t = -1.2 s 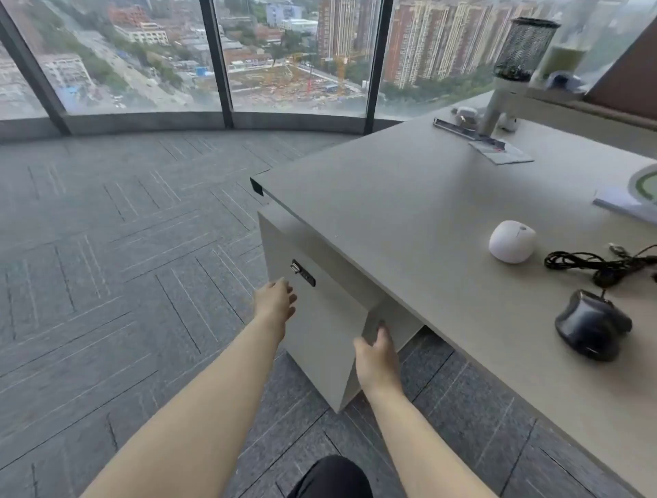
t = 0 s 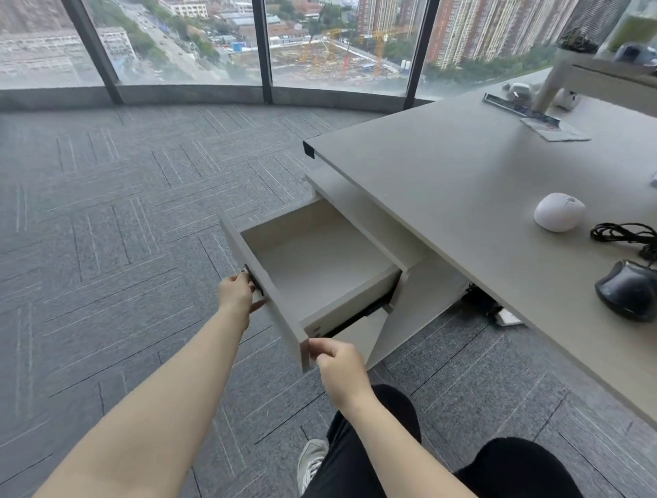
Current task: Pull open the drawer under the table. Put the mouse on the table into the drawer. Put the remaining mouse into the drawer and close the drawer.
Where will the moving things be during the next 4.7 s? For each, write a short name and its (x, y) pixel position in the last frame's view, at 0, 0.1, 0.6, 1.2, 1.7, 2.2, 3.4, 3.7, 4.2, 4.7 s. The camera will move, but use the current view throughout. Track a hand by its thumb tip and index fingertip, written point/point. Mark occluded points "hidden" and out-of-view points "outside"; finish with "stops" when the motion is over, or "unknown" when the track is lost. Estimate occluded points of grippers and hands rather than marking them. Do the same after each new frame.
beige desk drawer: (308, 272) (299, 278) (284, 276) stops
pinkish-white wireless mouse: (558, 212) (558, 212) (558, 212) (558, 212) (556, 209) (446, 120) (278, 270) (278, 272) stops
bulky black wired mouse: (628, 291) (628, 291) (628, 291) (628, 291) (653, 277) outside (332, 291) (334, 278) stops
left hand: (246, 274)/(251, 275) (227, 283)/(233, 283) (163, 307)/(173, 303) (526, 220)/(522, 201) (566, 222)/(564, 198) (459, 139)/(449, 99) (280, 266)/(260, 260) (323, 200)/(318, 189) outside outside
right hand: (321, 363)/(298, 348) (304, 376)/(279, 363) (267, 391)/(253, 367) (614, 273)/outside (643, 286)/(638, 260) (647, 146)/outside (324, 270)/(325, 255) (360, 214)/(351, 211) outside outside

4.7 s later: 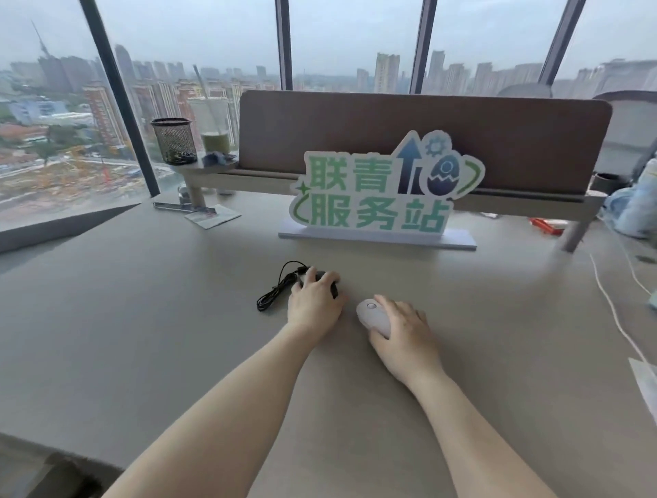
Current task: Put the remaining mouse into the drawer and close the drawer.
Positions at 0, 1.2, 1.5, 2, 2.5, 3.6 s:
beige desk drawer: (36, 474) (36, 474) (36, 474) (36, 474) (36, 474) (52, 453)
slim black wired mouse: (322, 284) outside outside outside outside outside
flat white wireless mouse: (376, 317) outside outside outside outside outside
left hand: (342, 296)/(338, 282) outside outside outside outside outside
right hand: (375, 329)/(378, 296) outside outside outside outside outside

